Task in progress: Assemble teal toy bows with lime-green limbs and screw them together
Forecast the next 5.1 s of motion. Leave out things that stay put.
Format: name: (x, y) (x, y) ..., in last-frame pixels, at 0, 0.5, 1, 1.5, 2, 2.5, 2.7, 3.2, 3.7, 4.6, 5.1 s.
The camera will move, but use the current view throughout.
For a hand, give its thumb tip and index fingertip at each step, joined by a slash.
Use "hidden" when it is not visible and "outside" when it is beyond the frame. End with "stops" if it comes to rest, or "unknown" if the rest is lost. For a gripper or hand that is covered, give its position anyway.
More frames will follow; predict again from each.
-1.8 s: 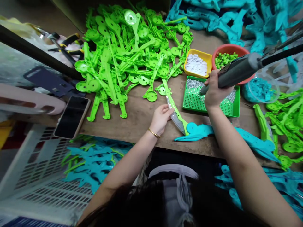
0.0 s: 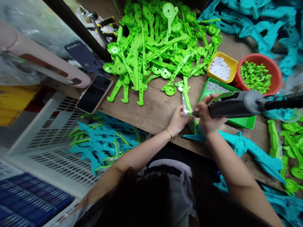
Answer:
dark grey electric screwdriver: (230, 105) (278, 87) (266, 88) (285, 111) (255, 114) (278, 90) (273, 89) (274, 119) (256, 117) (269, 92) (265, 128)
teal toy bow with lime-green limbs: (238, 144) (234, 137) (232, 138) (237, 140) (236, 140) (232, 138) (232, 137) (237, 141) (236, 141) (232, 137) (237, 142)
right hand: (198, 105)/(207, 95) (257, 78)/(261, 80) (244, 82)/(247, 83) (248, 104)/(255, 95) (215, 113)/(224, 103) (255, 82)/(254, 85) (250, 84)/(251, 82) (246, 113)/(257, 103) (219, 119)/(233, 107) (249, 84)/(250, 86) (225, 122)/(240, 110)

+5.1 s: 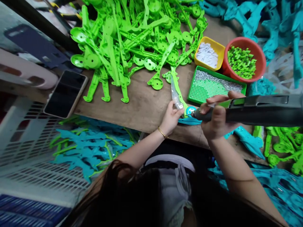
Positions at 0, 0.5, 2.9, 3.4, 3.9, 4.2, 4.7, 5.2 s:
dark grey electric screwdriver: (256, 112) (227, 116) hidden (282, 115) outside outside outside (265, 80)
teal toy bow with lime-green limbs: (227, 128) (224, 130) (223, 125) (223, 125) (223, 125) (223, 125) (223, 125) (223, 123)
left hand: (187, 108)/(180, 102) (186, 107)/(180, 100) (120, 145)/(132, 127) (164, 178)/(167, 153) (199, 177)/(193, 160) (196, 147)/(191, 136) (158, 140)/(156, 123) (180, 117)/(176, 116)
right hand: (216, 110)/(230, 96) (187, 115)/(199, 100) unknown

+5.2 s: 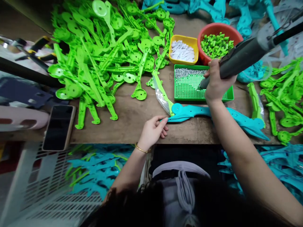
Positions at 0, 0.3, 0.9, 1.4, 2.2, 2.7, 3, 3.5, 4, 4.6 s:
dark grey electric screwdriver: (240, 58) (239, 57) (235, 118) (219, 120) (240, 96) (252, 72) (247, 53) (252, 54) (257, 93) (239, 100)
teal toy bow with lime-green limbs: (215, 113) (216, 113) (222, 121) (217, 125) (212, 127) (220, 120) (220, 119) (220, 118) stops
left hand: (170, 119)/(167, 119) (152, 112)/(152, 113) (172, 120)/(171, 122) (172, 120)/(173, 122) (139, 118)/(158, 112) (164, 128)/(158, 117) (156, 119)/(158, 117) (174, 117)/(171, 110) (196, 121)/(190, 108) (198, 118)/(188, 109)
right hand: (215, 61)/(218, 60) (212, 61)/(218, 63) (212, 120)/(219, 103) (182, 123)/(186, 109) (230, 88)/(234, 82) (231, 66)/(239, 63) (219, 55)/(223, 56) (224, 58)/(230, 55) (219, 99)/(227, 88) (198, 104)/(202, 95)

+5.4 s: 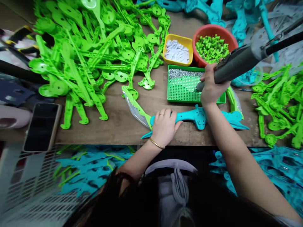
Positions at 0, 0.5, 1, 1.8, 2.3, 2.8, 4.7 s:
dark grey electric screwdriver: (234, 65) (240, 99) (218, 101) (239, 63) (259, 90) hidden (252, 106)
teal toy bow with lime-green limbs: (199, 117) (197, 118) (197, 118) (198, 117) (197, 117) (196, 117) (190, 116)
left hand: (181, 122)/(176, 115) (182, 120)/(177, 114) (180, 120)/(177, 115) (189, 120)/(187, 111) (190, 120)/(188, 110) (189, 120)/(187, 110) (194, 126)/(189, 107)
right hand: (209, 66)/(217, 63) (197, 106)/(211, 87) (183, 110)/(194, 90) (213, 65)/(213, 64) (229, 90)/(236, 82) unknown

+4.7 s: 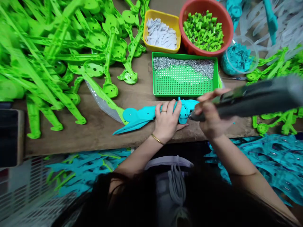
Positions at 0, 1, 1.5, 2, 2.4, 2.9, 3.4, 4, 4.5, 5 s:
dark grey electric screwdriver: (251, 101) (273, 92) (275, 66) (256, 47) (255, 47) (283, 99) (277, 75) (257, 46) (301, 92) (293, 76)
teal toy bow with lime-green limbs: (182, 111) (182, 110) (179, 110) (171, 111) (169, 109) (170, 110) (169, 110) (169, 109) (169, 111) (167, 114)
left hand: (186, 121)/(180, 101) (186, 122)/(180, 101) (183, 123)/(176, 101) (185, 122)/(177, 103) (199, 117)/(193, 104) (201, 115)/(192, 104) (201, 115)/(192, 103) (200, 117)/(193, 104) (210, 122)/(206, 101) (211, 124)/(205, 104)
right hand: (202, 100)/(213, 87) (232, 88)/(248, 77) (232, 65)/(239, 59) (224, 46)/(223, 51) (223, 45)/(224, 50) (233, 96)/(250, 84) (240, 64)/(249, 56) (231, 37)/(229, 47) (257, 88)/(269, 80) (247, 73)/(243, 75)

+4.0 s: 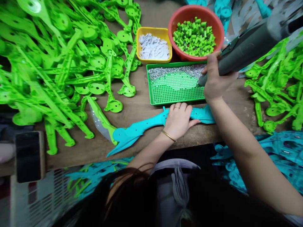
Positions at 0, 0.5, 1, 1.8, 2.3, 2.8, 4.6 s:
dark grey electric screwdriver: (244, 52) (294, 96) (283, 79) outside outside outside (283, 98)
teal toy bow with lime-green limbs: (168, 117) (168, 119) (167, 122) (166, 123) (166, 123) (167, 123) (165, 126)
left hand: (199, 122)/(191, 109) (211, 125)/(204, 105) (211, 127)/(203, 108) (210, 130)/(203, 109) (211, 128)/(205, 107) (210, 127)/(205, 108) (207, 131)/(204, 113)
right hand: (215, 47)/(217, 54) (248, 94)/(260, 84) (235, 80)/(234, 81) (272, 56)/(267, 52) (254, 128)/(271, 119) (262, 82)/(275, 71) (235, 103)/(244, 90)

